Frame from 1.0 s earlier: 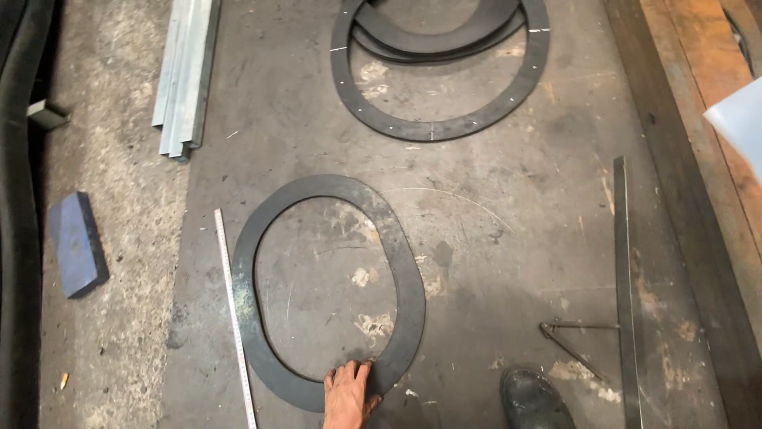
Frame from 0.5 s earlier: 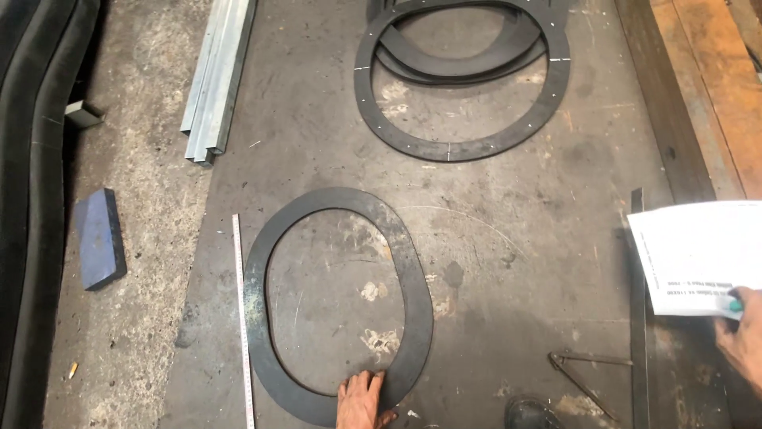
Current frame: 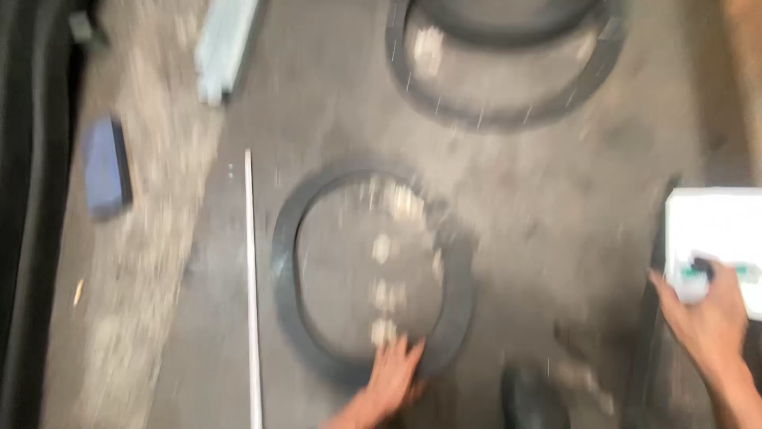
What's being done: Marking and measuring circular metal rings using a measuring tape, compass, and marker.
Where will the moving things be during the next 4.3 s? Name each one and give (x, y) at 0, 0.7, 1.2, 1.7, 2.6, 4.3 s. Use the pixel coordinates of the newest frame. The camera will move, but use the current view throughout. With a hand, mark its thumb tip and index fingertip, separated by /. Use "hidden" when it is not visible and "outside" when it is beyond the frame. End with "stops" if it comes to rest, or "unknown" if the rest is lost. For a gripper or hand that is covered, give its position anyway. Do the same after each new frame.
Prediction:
unmarked dark oval ring: (374, 276) (428, 215) (491, 266) stops
white printed paper sheet: (718, 242) hidden hidden (679, 258) stops
green and white marker pen: (718, 271) (546, 265) hidden hidden (491, 159) (734, 422)
left hand: (420, 379)/(419, 337) (433, 367)/(434, 315) (451, 423)/(454, 381) (392, 382)/(385, 360) (379, 362)/(371, 350) (346, 394)/(327, 363)
right hand: (655, 282)/(702, 271) (492, 280)/(514, 264) unknown

